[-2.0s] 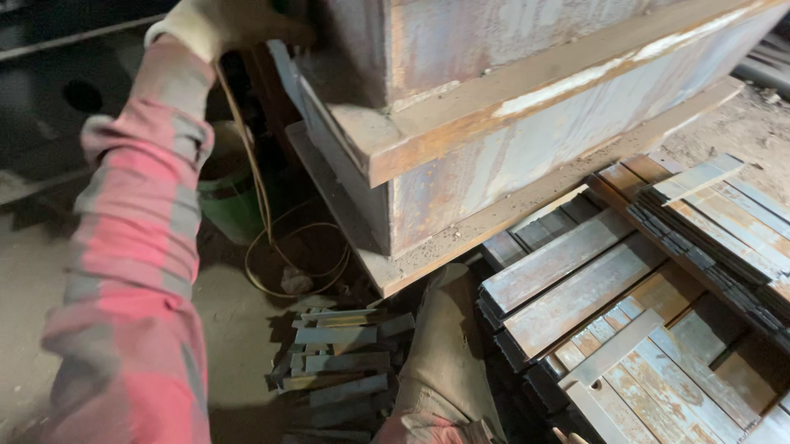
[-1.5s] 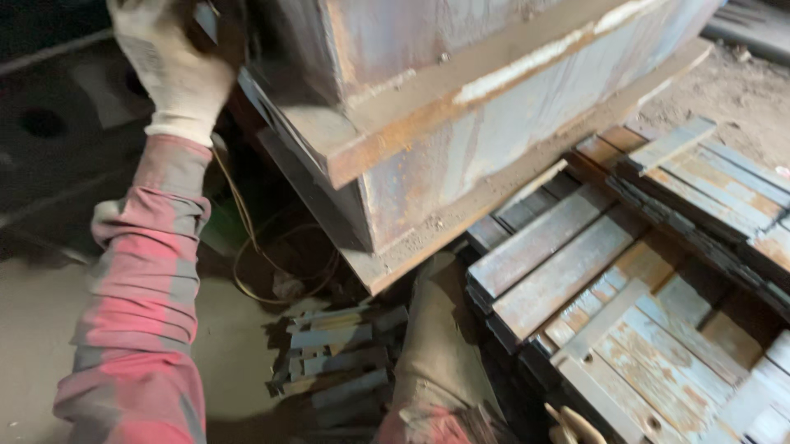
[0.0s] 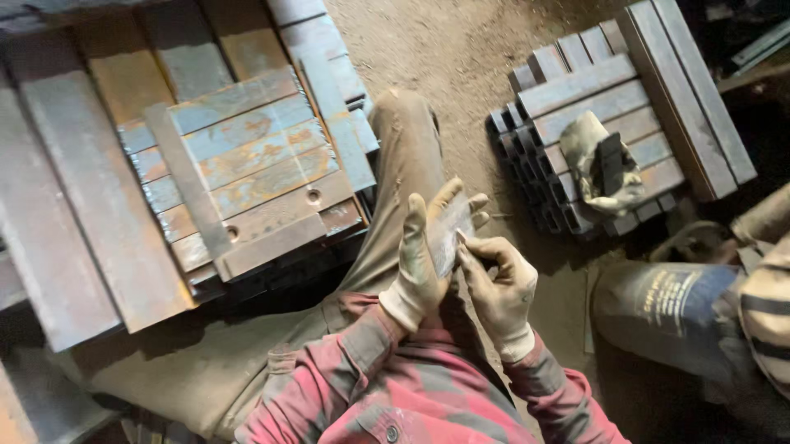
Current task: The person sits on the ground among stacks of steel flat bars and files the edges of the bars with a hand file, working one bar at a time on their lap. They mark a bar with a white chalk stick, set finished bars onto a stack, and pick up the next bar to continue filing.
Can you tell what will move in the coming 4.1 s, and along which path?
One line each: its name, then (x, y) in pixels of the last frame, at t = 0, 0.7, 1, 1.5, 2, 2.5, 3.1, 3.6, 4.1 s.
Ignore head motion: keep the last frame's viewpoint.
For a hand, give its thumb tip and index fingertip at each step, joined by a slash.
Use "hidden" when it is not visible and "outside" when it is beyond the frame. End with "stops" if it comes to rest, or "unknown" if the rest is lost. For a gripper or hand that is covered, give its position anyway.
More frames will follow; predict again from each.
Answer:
small rectangular steel plate: (449, 232) (501, 218) (499, 219) (504, 221) (509, 226) (500, 227) (497, 226) stops
white chalk stick: (462, 238) (491, 241) (501, 242) (503, 238) hidden hidden hidden hidden hidden
left hand: (406, 208)/(457, 187) (481, 183)/(501, 184) (481, 186)/(499, 186) (489, 192)/(495, 181) (502, 198)/(509, 183) (491, 195)/(507, 185) (487, 195)/(508, 192) (483, 194)/(509, 190) (477, 187)/(503, 181)
right hand: (462, 254)/(467, 247) (505, 238)/(503, 233) (508, 252)/(507, 242) (504, 248)/(505, 237) (503, 251)/(499, 246) (500, 250)/(497, 246) (499, 242)/(497, 239) stops

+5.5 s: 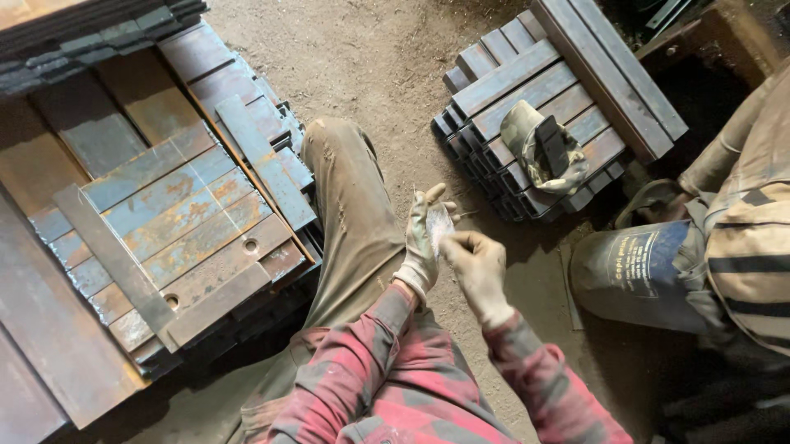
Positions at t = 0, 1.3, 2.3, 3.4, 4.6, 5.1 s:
right hand: (446, 240)/(444, 240) (441, 238)/(439, 238) (445, 214)/(445, 217) (438, 242)/(438, 241) (443, 240)/(443, 231) (441, 247)/(442, 242)

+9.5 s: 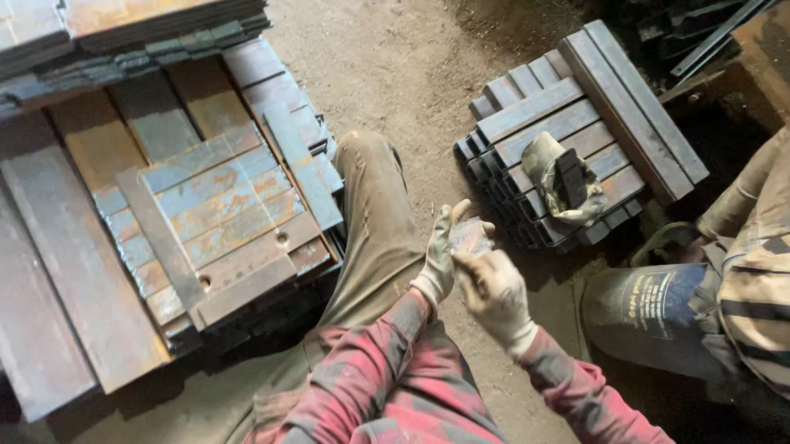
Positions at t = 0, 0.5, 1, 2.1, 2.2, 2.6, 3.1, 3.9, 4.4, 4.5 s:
small rectangular steel plate: (469, 242) (384, 248) (348, 270) (337, 292) (341, 295) (333, 290) (333, 295) (326, 277) (320, 254) (347, 270)
white chalk stick: hidden (367, 274) (343, 304) (351, 260) (354, 260) hidden hidden hidden hidden hidden
left hand: (443, 206)/(470, 199) (301, 248)/(383, 211) (271, 269)/(337, 224) (289, 302)/(325, 221) (303, 309)/(328, 224) (316, 329)/(326, 230) (281, 307)/(309, 217) (257, 273)/(302, 195) (247, 260)/(294, 177) (269, 252)/(331, 182)
right hand: (466, 262)/(465, 248) (388, 271)/(375, 255) (363, 295)/(348, 283) (367, 272)/(356, 248) (366, 274)/(357, 247) (364, 282)/(355, 259) (342, 297)/(332, 277) (347, 276)/(335, 266) (350, 260)/(338, 238) (359, 244)/(352, 225)

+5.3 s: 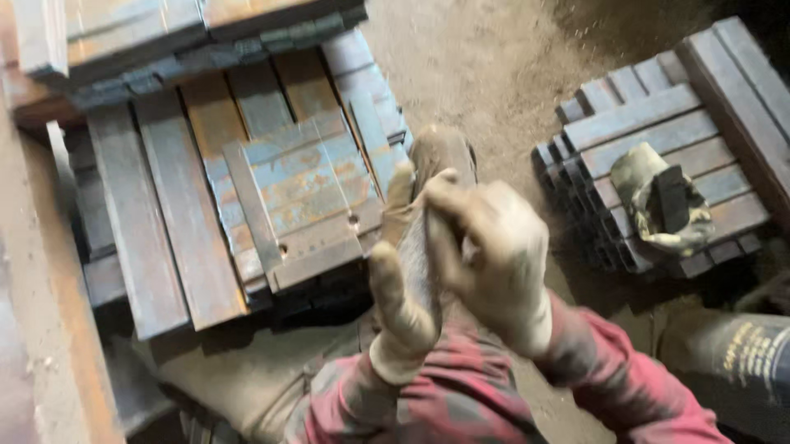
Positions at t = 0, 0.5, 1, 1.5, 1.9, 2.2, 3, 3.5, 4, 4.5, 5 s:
small rectangular steel plate: (416, 255) (422, 251) (391, 252) (402, 259) (389, 252) (386, 243) (387, 271) (364, 266) (364, 259) (372, 251) (409, 299)
white chalk stick: hidden hidden (494, 217) (443, 236) (425, 235) hidden hidden hidden hidden hidden (453, 263)
left hand: (342, 239)/(380, 160) (358, 238)/(391, 141) (332, 265)/(362, 187) (357, 280)/(383, 182) (367, 293)/(384, 185) (370, 296)/(376, 195) (341, 274)/(378, 182) (313, 300)/(339, 193) (324, 301)/(343, 183) (335, 302)/(360, 182) (373, 393)/(386, 217)
right hand: (419, 240)/(416, 216) (428, 195)/(425, 169) (506, 238)/(491, 219) (467, 251)/(452, 221) (445, 250)/(430, 222) (427, 272)/(415, 250) (411, 276)/(408, 263) (387, 290)/(389, 277) (409, 276)/(405, 250) (399, 299)/(400, 269) (463, 299)/(469, 271)

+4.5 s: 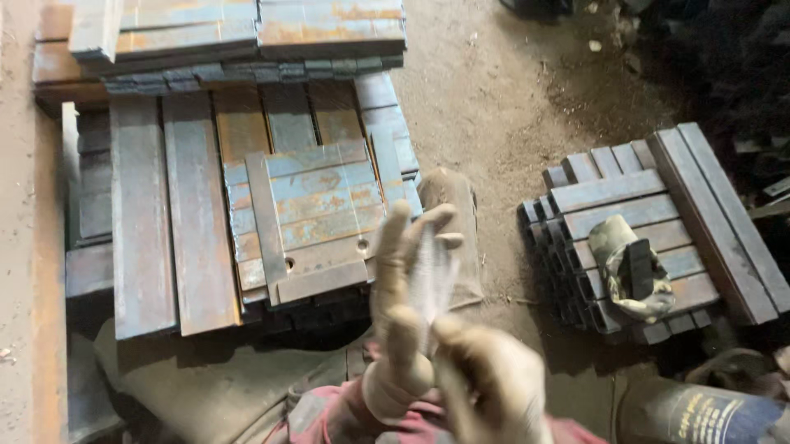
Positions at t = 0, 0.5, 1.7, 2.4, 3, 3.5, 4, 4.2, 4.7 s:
small rectangular steel plate: (431, 281) (466, 330) (341, 293) (144, 426) outside (133, 436) (159, 412) (169, 405) (183, 402)
white chalk stick: hidden (479, 302) (516, 267) (491, 226) (425, 262) (426, 253) (405, 312) (407, 303) (484, 264)
left hand: (404, 325)/(416, 216) (445, 415)/(437, 252) (284, 341)/(291, 219) (71, 409)/(117, 354) (51, 422)/(85, 392) (43, 443)/(124, 377) (86, 417)/(150, 369) (93, 416)/(149, 366) (114, 405)/(161, 365)
right hand: (440, 330)/(449, 301) (486, 337)/(494, 312) (523, 305)/(517, 272) (470, 244)/(468, 238) (432, 262)/(428, 258) (432, 265)/(426, 255) (418, 301)/(415, 291) (449, 289)/(445, 282) (464, 267)/(455, 255)

